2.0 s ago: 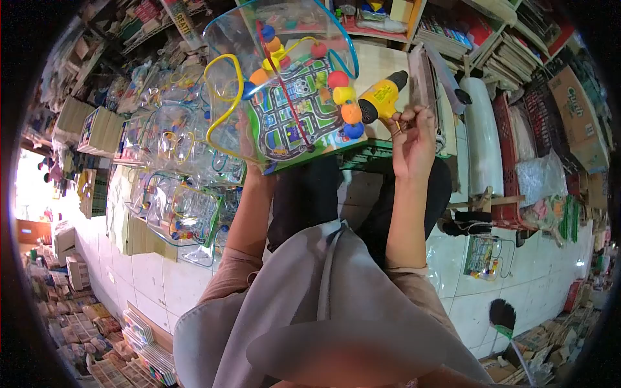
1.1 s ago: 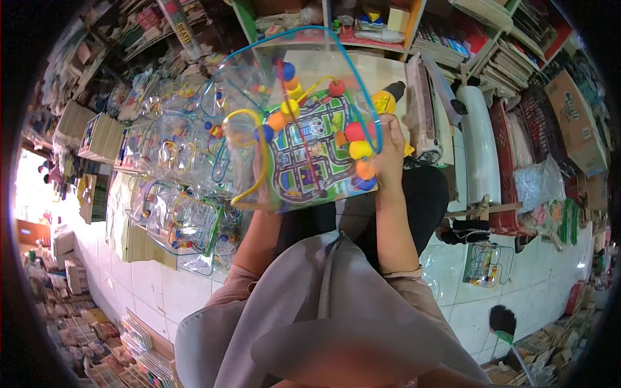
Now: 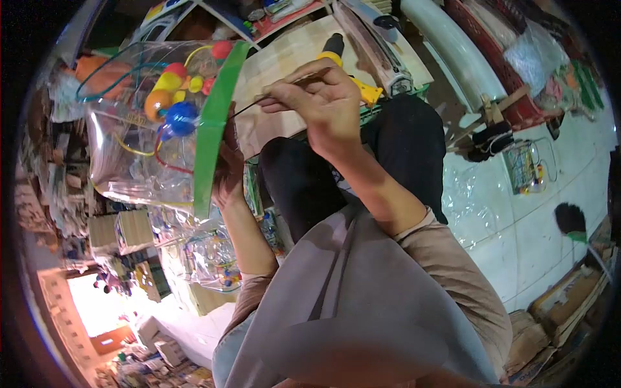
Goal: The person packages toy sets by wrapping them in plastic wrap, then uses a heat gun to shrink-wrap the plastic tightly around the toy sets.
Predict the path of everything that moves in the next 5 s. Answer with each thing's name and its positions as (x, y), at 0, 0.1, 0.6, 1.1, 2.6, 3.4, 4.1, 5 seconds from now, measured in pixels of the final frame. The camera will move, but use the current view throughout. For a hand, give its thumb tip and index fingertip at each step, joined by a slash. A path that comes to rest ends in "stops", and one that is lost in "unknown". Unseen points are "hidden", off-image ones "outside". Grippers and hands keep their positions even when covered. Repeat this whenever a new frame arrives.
plastic-wrapped bead maze toy with green base: (170, 126) (165, 119) (163, 121) (164, 117) (163, 125) (166, 118) (245, 164) (252, 162)
thin metal needle: (254, 104) (264, 95) (274, 82) (294, 129) (279, 63) (288, 89) (294, 99) (297, 95)
left hand: (191, 144)/(216, 112) (189, 144)/(216, 105) (196, 141)/(231, 100) (193, 141)/(231, 97) (194, 149)/(208, 115) (195, 144)/(220, 109) (211, 168)/(234, 145) (225, 194)/(237, 176)
right hand: (279, 90)/(290, 78) (278, 88)/(289, 76) (296, 69)/(307, 57) (292, 126)/(286, 105) (253, 109)/(247, 102) (260, 124)/(262, 116) (287, 97)/(277, 98) (286, 92)/(295, 99)

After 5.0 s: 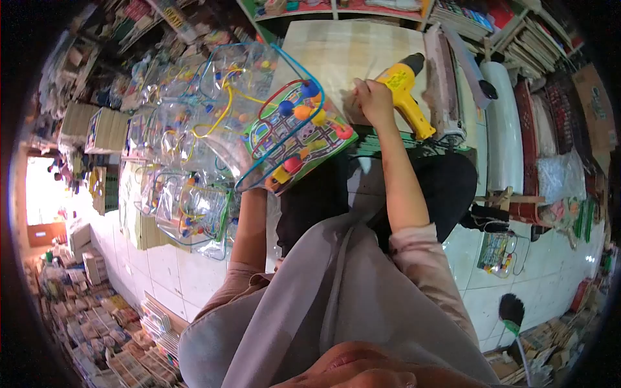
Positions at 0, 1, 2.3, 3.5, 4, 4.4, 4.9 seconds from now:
plastic-wrapped bead maze toy with green base: (277, 126) (278, 113) hidden hidden hidden hidden hidden
yellow and black heat gun: (398, 81) (482, 175) (442, 247) (488, 231) (493, 225) (494, 212) (500, 204)
thin metal needle: (359, 87) (366, 72) stops
left hand: (232, 146)/(252, 131) (240, 131)/(265, 123) unknown
right hand: (356, 81)/(358, 91) (456, 190)/(461, 191) (423, 270)/(428, 261) (470, 261)/(471, 245) (481, 255)/(479, 235) (480, 241)/(479, 226) (492, 243)/(488, 218)

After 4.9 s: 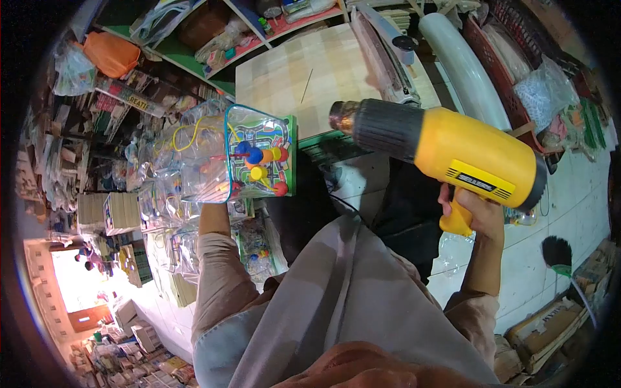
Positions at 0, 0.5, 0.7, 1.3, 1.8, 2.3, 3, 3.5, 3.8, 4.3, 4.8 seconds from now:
plastic-wrapped bead maze toy with green base: hidden hidden hidden (242, 125) (253, 89) (251, 80) (252, 78) (251, 73) (252, 79) (256, 65) (255, 69)
yellow and black heat gun: (451, 147) (463, 166) (471, 174) (421, 179) (412, 164) (395, 163) (378, 166) (417, 161) (405, 166) (403, 148) (375, 163)
right hand: (458, 194)/(449, 169) (458, 200)/(452, 190) (462, 211)/(456, 192) (413, 221)/(415, 200) (405, 211)/(405, 187) (404, 198)/(389, 180) (394, 185)/(379, 180) (403, 200)/(405, 193) (410, 203)/(403, 190) (385, 196)/(386, 175) (365, 199)/(366, 173)

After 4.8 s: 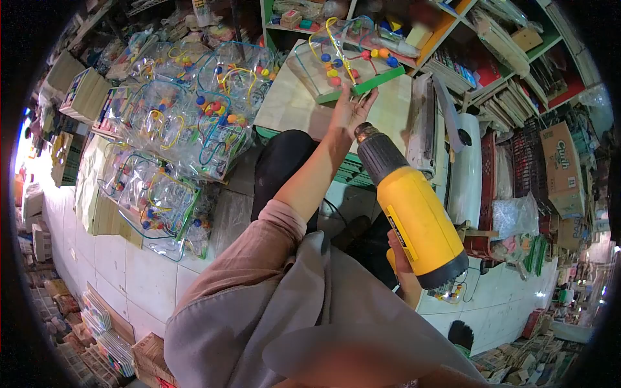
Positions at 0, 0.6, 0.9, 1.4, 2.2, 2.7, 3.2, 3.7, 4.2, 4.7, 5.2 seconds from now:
plastic-wrapped bead maze toy with green base: (349, 63) (356, 76) (358, 81) (354, 81) (287, 41) (334, 102) (467, 250) (478, 288) (446, 301) (432, 291) (425, 278)
yellow and black heat gun: (412, 209) (420, 206) (426, 210) (424, 222) (400, 101) (399, 109) stops
left hand: (344, 81)/(359, 80) (327, 92)/(359, 84) (329, 95)/(358, 91) (327, 93)/(350, 90) (249, 71)/(277, 67) (281, 116)/(317, 119) (442, 246)/(444, 254) (460, 276)/(462, 272) (466, 258)/(460, 242) (441, 148)/(428, 146) (421, 132)/(404, 134)
right hand: (397, 232)/(402, 212) (391, 231)/(400, 220) (397, 243)/(414, 223) (408, 244)/(416, 237) (393, 94)/(383, 97) (446, 175)/(441, 155) (451, 326)/(456, 292) (459, 321)/(468, 296) (434, 326)/(437, 308) (430, 318)/(426, 306) (427, 303)/(422, 294)

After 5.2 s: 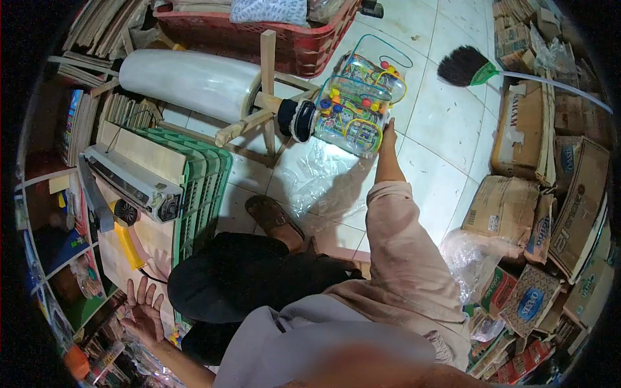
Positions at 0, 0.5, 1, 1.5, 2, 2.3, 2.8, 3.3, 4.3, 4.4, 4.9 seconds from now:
plastic-wrapped bead maze toy with green base: (353, 116) (359, 124) (358, 119) (366, 103) (361, 99) (360, 99) (356, 99) (352, 106) stops
yellow and black heat gun: (123, 217) (123, 217) (123, 217) (123, 217) (123, 217) (123, 217) (123, 217) (123, 217) (112, 236) (114, 225) (109, 276)
left hand: (122, 320)/(130, 277) (132, 315)/(144, 275) unknown
right hand: (393, 117)/(378, 118) (360, 164)/(357, 163) (352, 137)/(352, 132) (358, 111)/(354, 109) (343, 106)/(341, 107) (371, 116)/(394, 121) (369, 110)/(386, 110) (314, 181)/(323, 172) (123, 243)/(132, 234) (123, 232)/(124, 225) (116, 266)/(118, 264)

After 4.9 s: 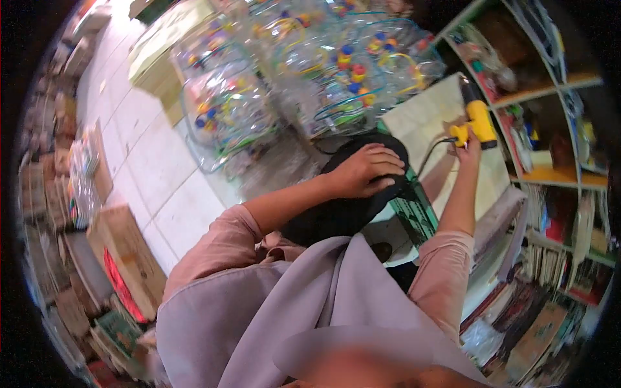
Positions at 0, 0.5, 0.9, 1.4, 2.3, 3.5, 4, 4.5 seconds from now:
yellow and black heat gun: (478, 118) (487, 129) stops
bead maze toy in loose plastic bag: (225, 99) (227, 108) (224, 106) (343, 182) (485, 218) (491, 231) (494, 229) (495, 225)
left hand: (390, 182)/(401, 173) (224, 111)/(219, 108) (201, 99)/(194, 104) (306, 82)/(325, 94) (516, 177)/(512, 176) (496, 193)/(497, 183) (515, 175)/(524, 164) (529, 134)/(528, 127)
right hand: (469, 126)/(466, 123) (480, 171)/(484, 171) (492, 200)/(496, 195) (357, 279)/(407, 231) (463, 263)/(462, 266) (519, 277)/(518, 283) (539, 280)/(548, 279) (540, 288)/(545, 283)

